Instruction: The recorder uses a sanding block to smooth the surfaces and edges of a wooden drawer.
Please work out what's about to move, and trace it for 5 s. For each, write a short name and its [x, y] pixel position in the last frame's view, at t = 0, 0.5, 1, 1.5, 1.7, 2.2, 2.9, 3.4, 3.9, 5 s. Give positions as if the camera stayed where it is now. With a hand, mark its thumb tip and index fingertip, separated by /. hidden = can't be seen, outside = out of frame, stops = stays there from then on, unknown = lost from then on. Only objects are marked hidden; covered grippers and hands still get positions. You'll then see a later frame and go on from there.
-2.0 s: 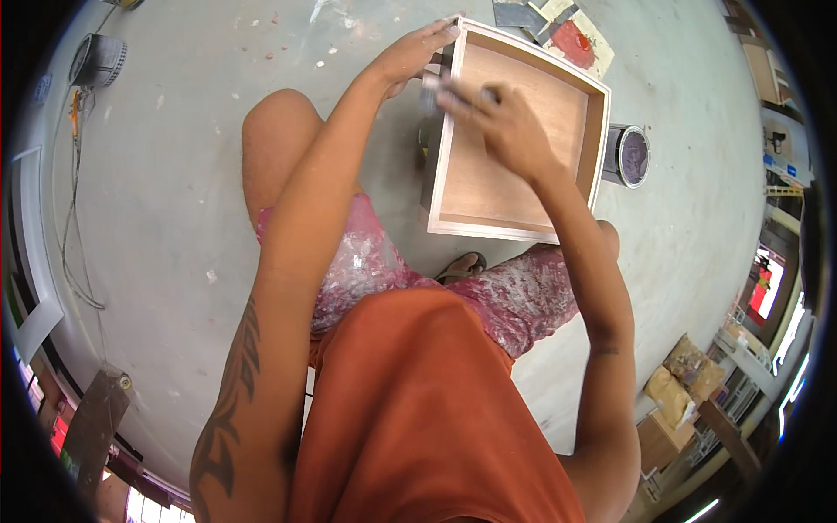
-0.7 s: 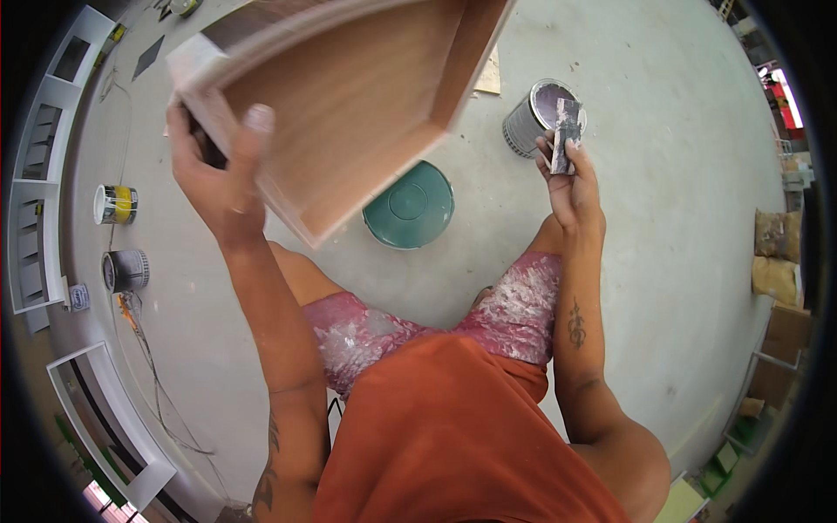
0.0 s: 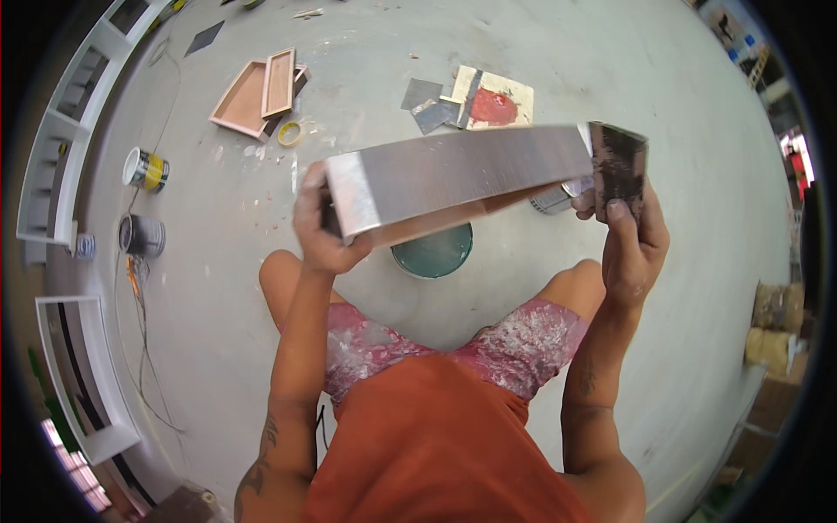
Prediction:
wooden drawer with dark sides: [458, 183] [452, 203] [446, 199] [440, 213] [434, 214] [464, 191] [456, 189] [455, 199] [456, 200] [447, 199]
dark sanding block: [617, 170] [355, 146] [344, 136] [339, 172] [335, 179] [332, 148] [357, 76] [333, 149] [330, 154] [342, 123]
left hand: [377, 222]/[332, 160] [383, 193]/[376, 147] [393, 177]/[377, 140] [395, 175]/[382, 144] [392, 176]/[378, 143] [396, 178]/[380, 144] [389, 180]/[375, 144] [397, 176]/[374, 141] [399, 182]/[382, 149] [389, 178]/[372, 139]
right hand: [609, 204]/[604, 163] [404, 173]/[351, 159] [393, 169]/[336, 149] [394, 179]/[341, 161] [390, 170]/[337, 158] [404, 141]/[334, 153] [398, 82]/[349, 89] [396, 164]/[334, 152] [388, 170]/[336, 159] [398, 132]/[336, 140]

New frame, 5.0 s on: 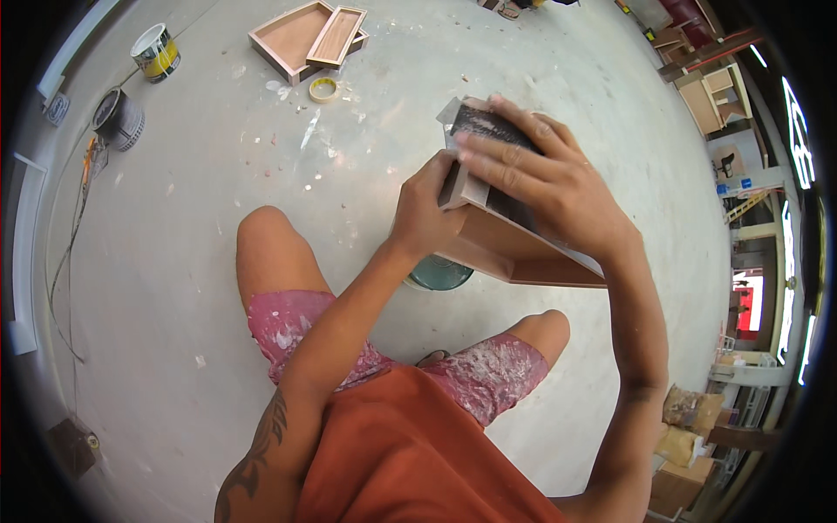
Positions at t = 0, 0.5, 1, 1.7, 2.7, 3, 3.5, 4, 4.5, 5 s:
wooden drawer with dark sides: [513, 235] [563, 240] [562, 229] [562, 246] [473, 234] [471, 234] [504, 230] [497, 234] stops
dark sanding block: [487, 131] [629, 200] [650, 252] [675, 243] [589, 250] [596, 269] [566, 242] [557, 241] [554, 242] [575, 224]
left hand: [466, 192]/[470, 150] [488, 215]/[534, 150] [593, 213]/[635, 195] [463, 198]/[478, 146] [470, 215]/[549, 191] [470, 213]/[534, 193] [495, 204]/[541, 189] stops
right hand: [526, 168]/[479, 143] [637, 223]/[632, 195] [651, 264]/[654, 242] [675, 273]/[677, 234] [584, 279]/[594, 239] [583, 295]/[611, 266] [555, 272]/[581, 252] [545, 263]/[579, 242] [543, 266]/[574, 246] [553, 258]/[588, 236]

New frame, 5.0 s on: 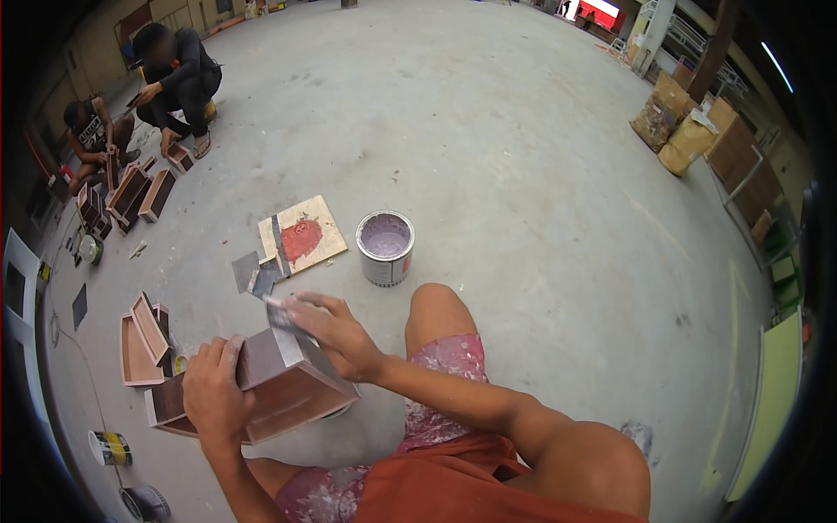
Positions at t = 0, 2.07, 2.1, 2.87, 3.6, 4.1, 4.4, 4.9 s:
dark sanding block: [281, 314] [292, 354] [292, 339] [322, 339] [319, 328] [323, 319] [296, 328] [294, 327]
left hand: [237, 378]/[236, 342] [236, 384]/[233, 347] [237, 383]/[235, 346] [242, 378]/[241, 342] [248, 376]/[244, 341] [252, 370]/[248, 331] [242, 382]/[242, 344] [241, 378]/[240, 342]
right hand: [315, 337]/[287, 315] [324, 360]/[288, 331] [325, 357]/[290, 327] [353, 368]/[320, 336] [347, 358]/[310, 325] [349, 350]/[310, 317] [337, 370]/[303, 333] [332, 368]/[300, 331]

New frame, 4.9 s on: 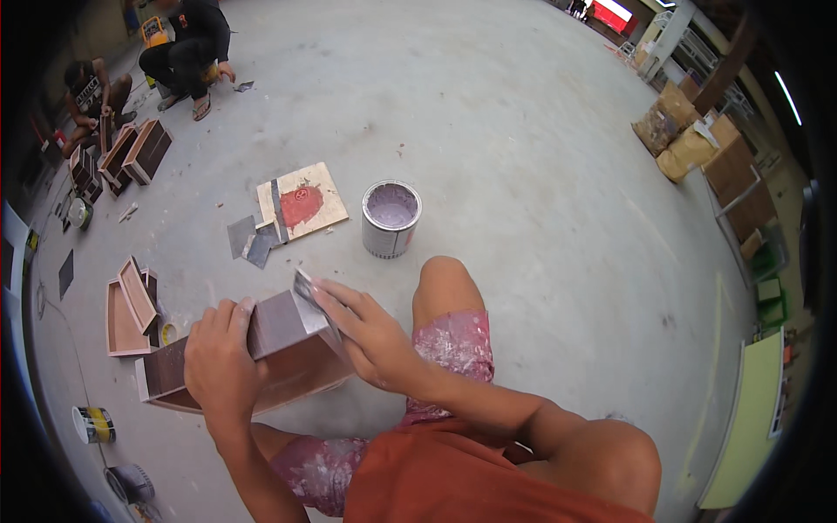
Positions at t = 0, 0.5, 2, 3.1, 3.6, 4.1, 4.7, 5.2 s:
wooden drawer with dark sides: [262, 356] [265, 359] [254, 367] [246, 369] [258, 362] [261, 353] [272, 351] [289, 329]
dark sanding block: [309, 290] [311, 312] [361, 258] [374, 265] [330, 310] [326, 320] [344, 273] [342, 288]
left hand: [243, 348]/[245, 307] [242, 351]/[245, 309] [284, 322]/[277, 310] [258, 355]/[256, 313] [245, 351]/[249, 309] [244, 350]/[249, 307] [250, 350]/[247, 299] [276, 323]/[258, 261]
right hand: [346, 336]/[317, 294] [350, 343]/[319, 299] [369, 289]/[357, 246] [382, 293]/[368, 255] [358, 339]/[329, 303] [354, 330]/[320, 303] [353, 293]/[340, 267] [348, 296]/[340, 286]

